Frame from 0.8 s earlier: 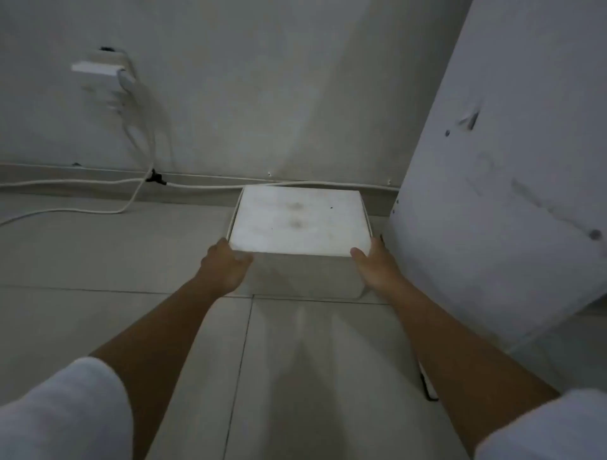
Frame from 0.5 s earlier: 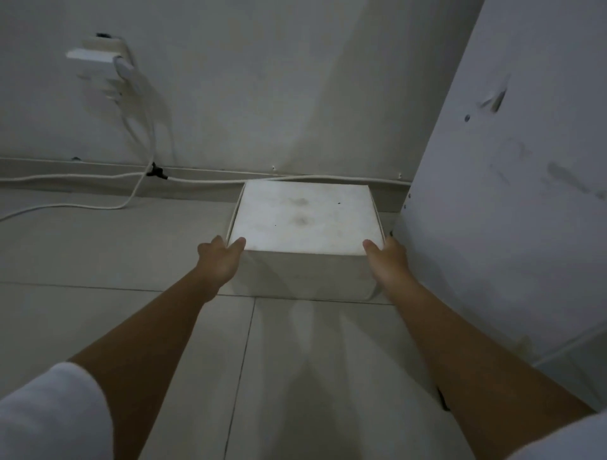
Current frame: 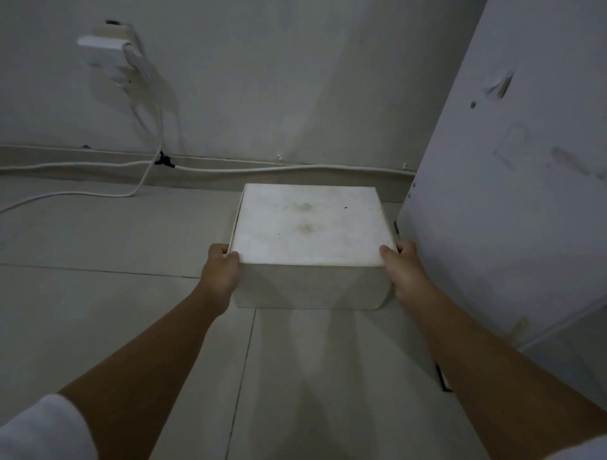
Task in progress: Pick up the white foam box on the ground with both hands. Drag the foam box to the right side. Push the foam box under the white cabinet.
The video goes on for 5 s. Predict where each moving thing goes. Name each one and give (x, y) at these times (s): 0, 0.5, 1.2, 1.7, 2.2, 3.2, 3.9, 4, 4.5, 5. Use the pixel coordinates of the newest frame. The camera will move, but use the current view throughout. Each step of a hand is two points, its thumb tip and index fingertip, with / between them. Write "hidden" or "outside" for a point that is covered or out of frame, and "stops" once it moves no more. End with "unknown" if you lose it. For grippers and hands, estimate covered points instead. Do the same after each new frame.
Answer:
white foam box: (312, 243) (289, 283) (301, 459) outside outside outside outside outside outside outside
left hand: (232, 253)/(231, 251) (176, 298)/(186, 290) (138, 422)/(150, 406) outside outside outside/(592, 446) outside/(516, 403) outside/(587, 452) outside/(606, 435) outside
right hand: (384, 249)/(389, 246) (364, 271)/(381, 276) outside/(459, 402) outside outside outside outside outside outside outside

